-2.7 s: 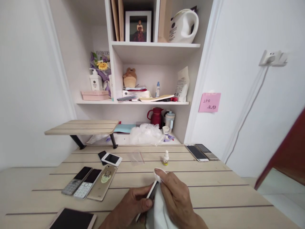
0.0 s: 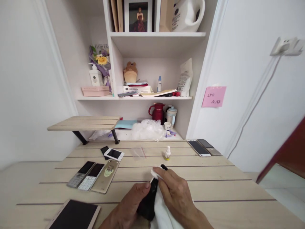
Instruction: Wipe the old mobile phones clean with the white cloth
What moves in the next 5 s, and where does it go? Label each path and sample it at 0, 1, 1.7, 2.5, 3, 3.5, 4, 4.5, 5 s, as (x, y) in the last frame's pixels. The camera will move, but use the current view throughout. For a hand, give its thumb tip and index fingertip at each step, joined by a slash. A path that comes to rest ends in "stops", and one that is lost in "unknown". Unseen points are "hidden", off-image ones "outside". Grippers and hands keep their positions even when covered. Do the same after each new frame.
black-screen smartphone with white edges: (150, 198) (150, 185) (150, 184) (142, 176) (136, 175) (135, 170) stops
white cloth: (163, 209) (166, 203) (165, 206) (160, 215) (155, 220) (154, 219) (152, 219) (153, 218) (154, 217)
left hand: (151, 183)/(157, 196) (144, 182)/(152, 184) (143, 180)/(146, 185) (138, 192)/(132, 173) (130, 166)/(142, 164) (130, 165)/(138, 164) (134, 169)/(137, 168) (130, 166)/(135, 163) (132, 167)/(133, 165)
right hand: (163, 179)/(154, 169) (166, 168)/(162, 160) (162, 169)/(158, 170) (151, 186)/(153, 195) (149, 201)/(151, 210) (149, 191)/(147, 193) (150, 192)/(143, 186) (153, 188)/(144, 179) (153, 188)/(144, 178)

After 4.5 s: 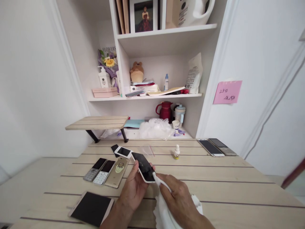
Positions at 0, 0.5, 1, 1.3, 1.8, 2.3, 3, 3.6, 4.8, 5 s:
black-screen smartphone with white edges: (144, 167) (144, 168) (144, 168) (144, 169) (145, 168) (146, 168) (152, 175) (158, 178) (145, 177) (145, 176)
white cloth: (164, 213) (165, 213) (164, 211) (163, 209) (162, 205) (162, 206) (162, 210) (187, 205) (163, 218) (162, 218)
left hand: (140, 162)/(145, 161) (141, 164)/(143, 162) (141, 164)/(143, 163) (143, 165)/(146, 164) (143, 165)/(146, 161) (142, 164)/(148, 160) (147, 168)/(157, 171) (151, 171)/(159, 183) (144, 168)/(148, 173) (146, 169)/(148, 172)
right hand: (163, 185)/(154, 176) (163, 185)/(154, 175) (165, 183)/(156, 171) (163, 187)/(154, 174) (163, 189)/(153, 174) (165, 187)/(155, 180) (158, 192)/(151, 186) (155, 202)/(148, 199) (159, 193)/(150, 186) (158, 196)/(150, 189)

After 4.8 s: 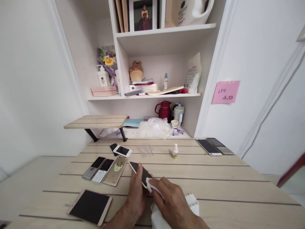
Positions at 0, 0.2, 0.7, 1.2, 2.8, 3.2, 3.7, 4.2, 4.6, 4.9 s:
black-screen smartphone with white edges: (142, 175) (143, 174) (143, 172) (144, 172) (153, 186) (155, 189) (160, 195) (160, 178) (158, 180) (154, 177)
white cloth: (160, 215) (159, 215) (160, 212) (158, 210) (173, 199) (174, 199) (173, 203) (183, 208) (186, 204) (185, 204)
left hand: (142, 166)/(146, 171) (143, 168)/(146, 170) (141, 164)/(149, 164) (141, 165)/(151, 169) (150, 169)/(167, 192) (151, 176)/(157, 180) (163, 183)/(173, 181) (159, 179)/(160, 195) (153, 171)/(157, 187) (149, 169)/(155, 185)
right hand: (156, 191)/(148, 184) (155, 193)/(147, 187) (157, 189)/(150, 182) (155, 197)/(147, 190) (171, 167)/(167, 160) (172, 162)/(166, 160) (168, 167)/(163, 162) (156, 196)/(147, 190) (150, 218)/(144, 215) (154, 202)/(148, 205)

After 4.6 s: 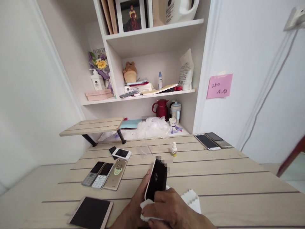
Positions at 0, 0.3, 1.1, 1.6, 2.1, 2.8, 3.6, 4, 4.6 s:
black-screen smartphone with white edges: (157, 181) (153, 178) (150, 173) (150, 174) (154, 191) (151, 183) (142, 167) (140, 167) (140, 170)
white cloth: (186, 204) (185, 204) (184, 202) (180, 207) (167, 211) (170, 206) (159, 212) (160, 211) (160, 205)
left hand: (152, 172)/(157, 189) (148, 171)/(154, 186) (144, 168)/(151, 184) (145, 168)/(152, 182) (152, 174)/(160, 192) (145, 174)/(155, 182) (138, 166)/(146, 164) (138, 167)/(143, 159) (135, 166)/(144, 166)
right hand: (150, 221)/(144, 219) (154, 204)/(148, 207) (153, 201)/(148, 199) (153, 206)/(143, 197) (161, 181)/(153, 171) (165, 172)/(159, 169) (156, 193)/(148, 178) (158, 188)/(149, 177) (159, 187)/(150, 176)

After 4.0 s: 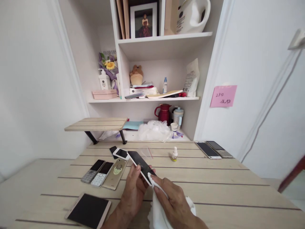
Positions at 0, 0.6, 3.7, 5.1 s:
black-screen smartphone with white edges: (142, 167) (142, 170) (195, 146) (196, 151)
white cloth: (160, 213) (161, 207) hidden (164, 193)
left hand: (140, 167)/(144, 161) (136, 166)/(145, 168) unknown
right hand: (159, 190)/(151, 178) (159, 189)/(151, 177) (202, 148)/(201, 149) unknown

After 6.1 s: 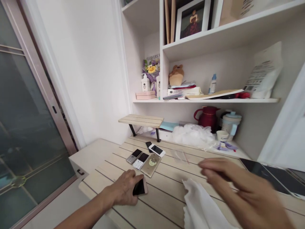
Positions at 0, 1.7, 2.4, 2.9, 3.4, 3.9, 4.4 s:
rose-gold smartphone: (139, 186) (180, 157) (177, 159) (185, 160) (191, 164) (191, 164) (176, 154)
small spray bottle with yellow liquid: (220, 166) (220, 166) (220, 166) (200, 167) (203, 166) (198, 168) (187, 174)
left hand: (135, 199)/(145, 183) (171, 153)/(181, 154) (173, 151)/(183, 154) (180, 153)/(189, 157) (186, 156)/(192, 158) (185, 156)/(189, 157) (169, 148)/(177, 149)
right hand: (208, 178)/(204, 169) (190, 164)/(187, 168) (217, 164)/(235, 158) (200, 170)/(208, 154) (200, 170)/(203, 156) (199, 173)/(195, 157) (190, 181)/(181, 165)

